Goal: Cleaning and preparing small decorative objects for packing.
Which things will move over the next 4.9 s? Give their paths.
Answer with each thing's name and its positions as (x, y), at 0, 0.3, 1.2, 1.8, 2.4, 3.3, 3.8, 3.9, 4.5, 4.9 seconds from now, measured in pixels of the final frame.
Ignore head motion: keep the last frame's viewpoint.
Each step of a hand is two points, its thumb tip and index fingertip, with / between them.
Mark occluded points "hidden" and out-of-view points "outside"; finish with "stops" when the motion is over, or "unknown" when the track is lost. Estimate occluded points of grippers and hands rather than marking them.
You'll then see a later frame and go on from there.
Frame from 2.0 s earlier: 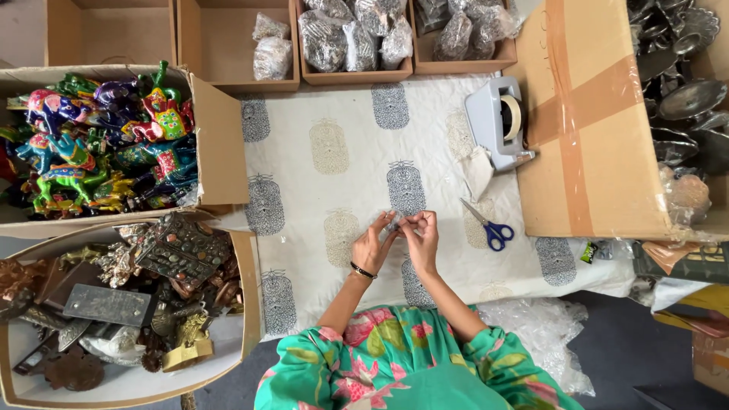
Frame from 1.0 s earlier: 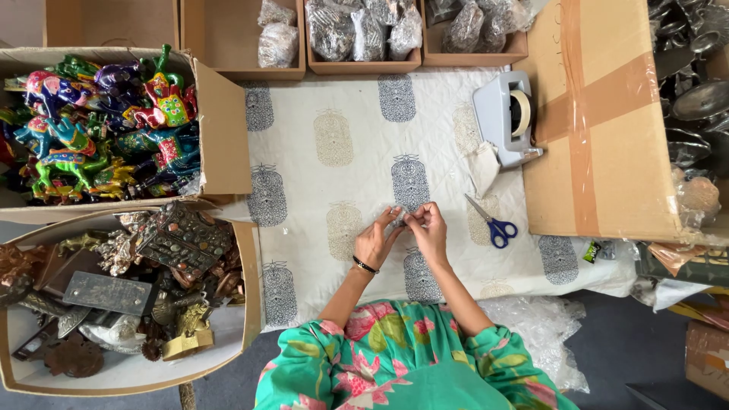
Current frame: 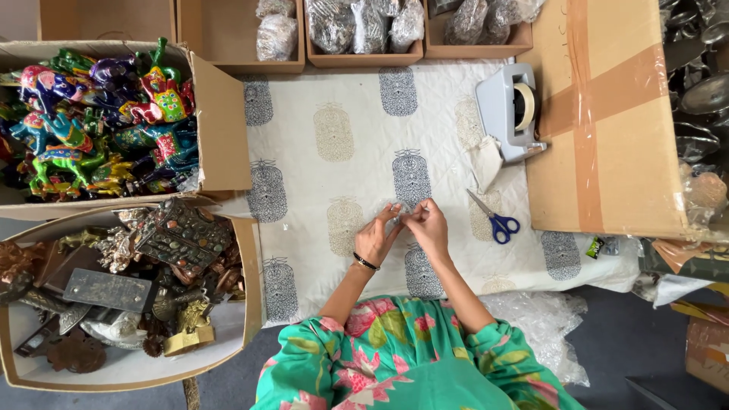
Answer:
left hand: (401, 224)/(392, 212) (401, 225)/(390, 208) (404, 223)/(395, 209) (396, 242)/(385, 213) (394, 216)/(390, 201) (407, 226)/(404, 201) (398, 219)/(401, 207) (398, 217)/(393, 204) (396, 216)/(396, 209) (402, 220)/(400, 210)
right hand: (402, 215)/(415, 214) (400, 215)/(417, 222) (403, 212)/(417, 211) (401, 225)/(401, 221) (417, 215)/(415, 207) (412, 219)/(420, 217) (413, 226)/(417, 225) (411, 232)/(411, 226) (412, 229)/(407, 219) (413, 226)/(411, 218)

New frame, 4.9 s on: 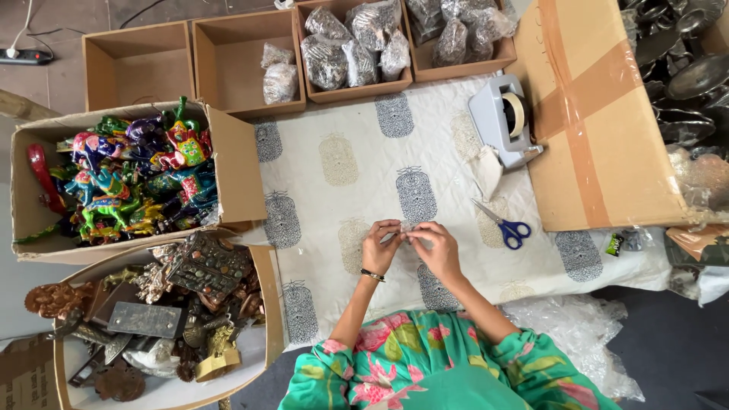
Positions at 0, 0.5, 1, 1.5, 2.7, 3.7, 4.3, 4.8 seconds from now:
left hand: (404, 235)/(402, 227) (397, 236)/(402, 236) (408, 244)/(407, 235) (400, 234)/(398, 229) (409, 235)/(402, 224) (417, 241)/(421, 225) stops
right hand: (413, 240)/(411, 233) (412, 236)/(410, 227) (417, 232)/(414, 229) (414, 233)/(418, 227) (505, 167)/(503, 172) (532, 141)/(537, 142) (536, 145)/(551, 152) (533, 155)/(549, 161)

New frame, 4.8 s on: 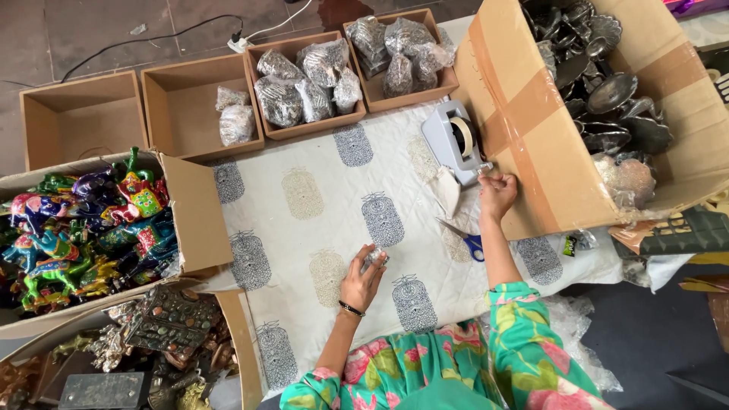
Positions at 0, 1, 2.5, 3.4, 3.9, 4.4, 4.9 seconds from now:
left hand: (383, 269)/(385, 252) (381, 269)/(383, 252) (381, 269)/(379, 261) (381, 269)/(377, 264) (382, 268)/(379, 263) (379, 260)/(373, 259) (373, 253)/(370, 245)
right hand: (480, 174)/(496, 178) (390, 258)/(399, 256) (388, 259)/(398, 257) (385, 259)/(400, 261) (392, 257)/(396, 258) (408, 238)/(403, 242) (390, 254)/(386, 249)

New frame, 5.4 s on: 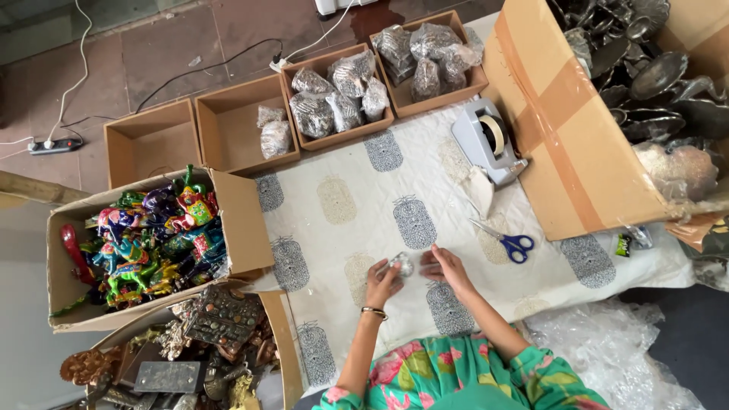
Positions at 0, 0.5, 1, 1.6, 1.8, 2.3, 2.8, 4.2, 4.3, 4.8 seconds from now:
small bubble-wrapped ornament: (400, 266) (397, 182) (394, 98) stops
white cleaning cloth: (481, 191) (481, 191) (481, 191) (481, 191) (460, 204) (412, 241) (411, 241) (422, 258) (431, 279) hidden
dark ornate studded box: (223, 321) (223, 321) (223, 321) (223, 321) (223, 321) (223, 321) (223, 321) (323, 298) (347, 289) (401, 277)
left hand: (396, 266)/(386, 261) (383, 146)/(369, 157) (396, 250)/(392, 238) (359, 332)/(354, 319) (375, 330)/(369, 317) (229, 383)/(223, 380) (216, 400)/(206, 401) (318, 325)/(296, 314) (341, 315)/(326, 300) (395, 313)/(363, 273)
right hand: (436, 245)/(426, 257) (432, 243)/(426, 248) (432, 246)/(426, 250) (465, 216)/(477, 204) (449, 224)/(455, 209) (412, 258)/(406, 249) (407, 256)/(401, 248) (423, 267)/(414, 253) (426, 271)/(414, 262) (396, 306)/(399, 272)

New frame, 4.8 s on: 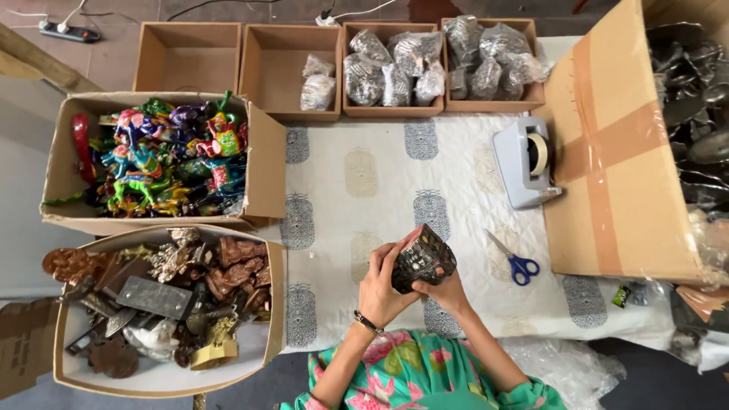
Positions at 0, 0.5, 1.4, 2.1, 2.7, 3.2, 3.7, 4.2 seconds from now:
white cleaning cloth: hidden hidden (463, 271) (447, 268) (450, 269) (447, 269) (445, 274) (432, 272)
dark ornate studded box: (423, 259) (434, 224) (415, 227) (415, 227) (422, 227) (418, 234) (430, 238) (428, 240)
left hand: (420, 289)/(402, 242) (346, 263)/(339, 246) (231, 299)/(203, 283) (225, 299)/(203, 293) (400, 242)/(427, 205) (418, 273)/(405, 232) (424, 225)/(449, 214) (410, 262)/(418, 217)
right hand: (415, 284)/(420, 253) (423, 245)/(447, 218) (463, 265)/(458, 248) (444, 276)/(450, 262) (448, 278)/(450, 266) (447, 276)/(448, 265) (445, 281)/(448, 263) (424, 256)/(448, 236)

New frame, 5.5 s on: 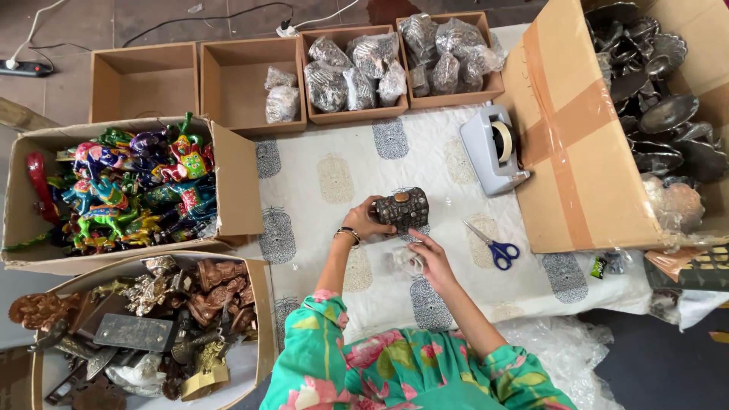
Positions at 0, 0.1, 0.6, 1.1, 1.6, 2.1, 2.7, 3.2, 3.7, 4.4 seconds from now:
white cleaning cloth: (407, 260) (407, 260) (408, 256) (408, 261) (424, 232) (431, 215) (423, 208) (423, 209) (377, 221) (387, 223)
right hand: (414, 246)/(410, 231) (413, 243)/(408, 228) (414, 240)/(409, 227) (416, 248)/(413, 236) (426, 228)/(441, 202) (438, 212)/(432, 197) (423, 198)/(419, 192) (413, 212)/(416, 195) (382, 223)/(388, 198) (394, 232)/(382, 227)

